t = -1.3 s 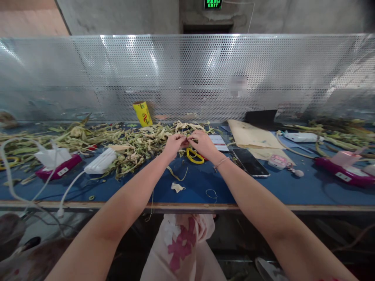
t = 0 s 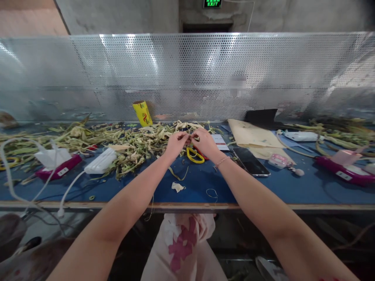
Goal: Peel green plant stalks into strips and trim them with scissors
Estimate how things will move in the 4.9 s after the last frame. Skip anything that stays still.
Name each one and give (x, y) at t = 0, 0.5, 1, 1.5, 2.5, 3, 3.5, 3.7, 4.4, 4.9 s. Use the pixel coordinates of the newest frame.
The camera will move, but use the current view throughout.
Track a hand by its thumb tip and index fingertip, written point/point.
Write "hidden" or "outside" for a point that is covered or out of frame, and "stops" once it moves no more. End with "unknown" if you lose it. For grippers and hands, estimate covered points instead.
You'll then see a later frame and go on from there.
left hand: (189, 136)/(190, 137) (187, 138)/(188, 139) (190, 139)/(187, 142) (187, 139)/(189, 139) (187, 142)/(188, 142) (188, 142)/(188, 144) (188, 140)/(187, 142) (185, 141)/(185, 143) (186, 143)/(184, 144) (189, 142)/(186, 145)

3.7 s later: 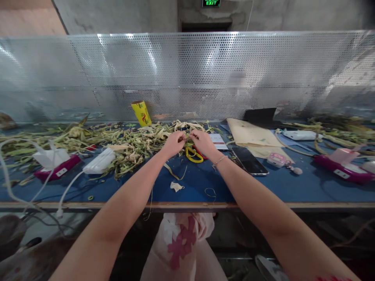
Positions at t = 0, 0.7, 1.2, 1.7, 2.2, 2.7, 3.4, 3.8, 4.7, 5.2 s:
green leafy plant stalk: (188, 138) (187, 138) (188, 138) (190, 139) (191, 139) (192, 140) (190, 138) (188, 133) (182, 123) (172, 121)
left hand: (184, 141)/(183, 143) (185, 143)/(183, 144) (188, 142)/(185, 145) (187, 143)/(185, 150) (188, 143)/(187, 150) (189, 142)/(185, 149) (187, 141)/(186, 147) (188, 140)/(185, 146) (182, 134)/(181, 134) (174, 132)/(174, 130)
right hand: (191, 136)/(192, 141) (192, 135)/(190, 139) (192, 135)/(191, 140) (193, 136)/(192, 140) (193, 134)/(194, 139) (194, 134)/(194, 138) (193, 135)/(196, 140) (193, 133)/(195, 138) (194, 140)/(194, 143) (185, 152)/(196, 151)

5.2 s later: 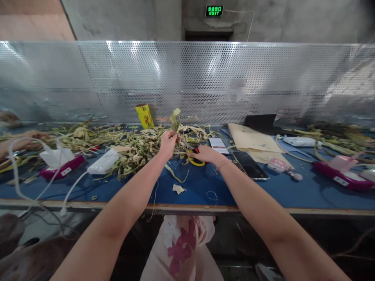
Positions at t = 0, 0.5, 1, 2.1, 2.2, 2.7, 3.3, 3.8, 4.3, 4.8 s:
yellow and red scissors: (195, 155) (195, 153) (199, 144) (192, 144) (192, 144) (191, 144) (195, 142) (193, 147) stops
left hand: (177, 135)/(177, 133) (176, 136)/(178, 135) (174, 135)/(174, 134) (170, 134)/(164, 133) (169, 134)/(163, 133) (170, 134)/(162, 133) (168, 133)/(162, 132) stops
right hand: (187, 155)/(198, 155) (194, 158)/(198, 156) (202, 149)/(202, 148) (193, 147)/(195, 142) (192, 147)/(195, 143) (193, 147)/(195, 143) (195, 144)/(198, 142) (191, 150)/(196, 147) stops

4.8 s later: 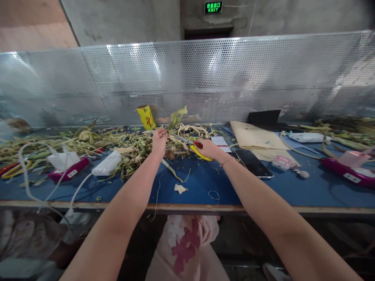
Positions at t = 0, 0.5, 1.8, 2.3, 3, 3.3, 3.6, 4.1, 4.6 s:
yellow and red scissors: (195, 147) (195, 147) (199, 146) (200, 145) (199, 153) stops
green leafy plant stalk: (175, 122) (178, 122) (182, 123) (183, 121) (174, 116) (185, 118) (188, 123) (195, 128) (197, 131)
left hand: (167, 134)/(165, 131) (169, 136)/(167, 131) (173, 134)/(168, 130) (172, 134)/(168, 131) (169, 133)/(166, 130) (182, 130)/(182, 132) (186, 131)/(188, 136) (194, 139)/(190, 142) (194, 138)/(189, 136)
right hand: (191, 149)/(198, 149) (190, 150)/(198, 150) (192, 144)/(195, 152) (193, 142)/(197, 149) (194, 140)/(194, 145) (189, 139)/(188, 134) (192, 132)/(192, 134) (193, 135)/(194, 140) unknown

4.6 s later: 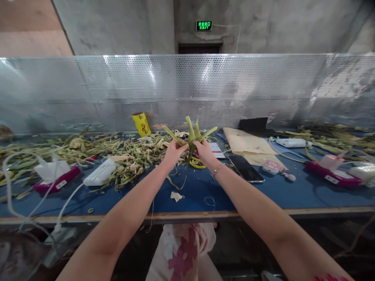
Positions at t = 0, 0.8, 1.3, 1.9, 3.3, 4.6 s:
green leafy plant stalk: (192, 138) (182, 137) (185, 138) (188, 137) (182, 140) (186, 130)
left hand: (189, 146)/(185, 144) (183, 141)/(183, 137) (186, 144)/(186, 139) (189, 149)/(187, 140) (181, 139)/(180, 138) (189, 141)/(187, 139)

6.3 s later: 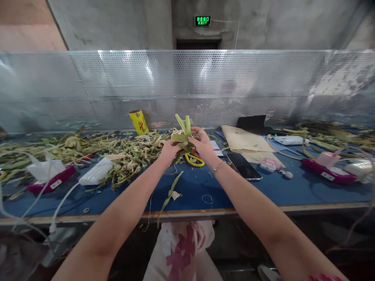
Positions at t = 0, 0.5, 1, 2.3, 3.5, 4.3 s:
green leafy plant stalk: (184, 137) (184, 136) (186, 138) (188, 142) (188, 142) (190, 146)
left hand: (189, 144)/(188, 140) (183, 138)/(181, 140) (188, 142)/(187, 142) (185, 145)/(180, 142) (186, 145)/(179, 142) (184, 148)/(182, 145)
right hand: (189, 138)/(189, 129) (188, 138)/(189, 127) (189, 134)/(186, 129) (192, 136)/(190, 134) (188, 145)/(188, 137) (191, 135)/(192, 139)

